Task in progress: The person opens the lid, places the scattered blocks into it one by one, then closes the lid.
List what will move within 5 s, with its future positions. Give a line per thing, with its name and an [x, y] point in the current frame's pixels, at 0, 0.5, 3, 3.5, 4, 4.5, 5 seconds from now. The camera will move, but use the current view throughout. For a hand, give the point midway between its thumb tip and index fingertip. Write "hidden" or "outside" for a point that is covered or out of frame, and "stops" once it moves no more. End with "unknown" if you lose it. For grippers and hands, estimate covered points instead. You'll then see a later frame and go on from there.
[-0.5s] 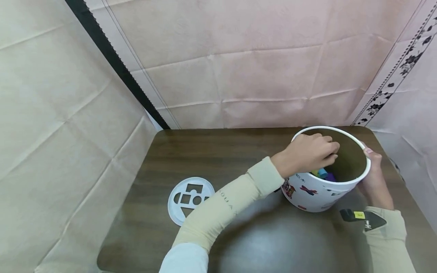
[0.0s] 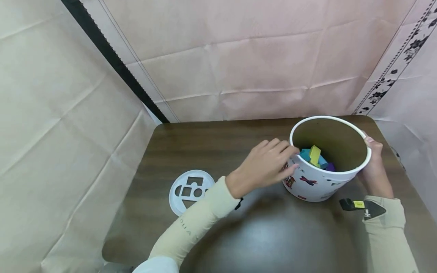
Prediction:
white shape-sorter lid: [193, 193] [193, 193] [259, 163] [306, 149] [332, 145] stops
left hand: [295, 159] [233, 192] [236, 132] [289, 118] [307, 124] [308, 125] [327, 130]

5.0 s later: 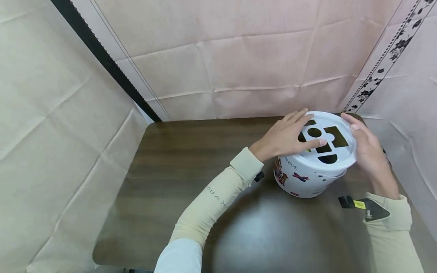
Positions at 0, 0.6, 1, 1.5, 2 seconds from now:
white shape-sorter lid: [322, 140] [321, 142] [321, 142] [321, 142] [304, 138]
white printed toy bucket: [315, 158] [315, 158] [314, 158] [315, 159] [300, 156]
left hand: [317, 128] [318, 130] [294, 120] [284, 126] [270, 125]
right hand: [348, 119] [344, 124] [363, 129] [352, 139] [338, 136]

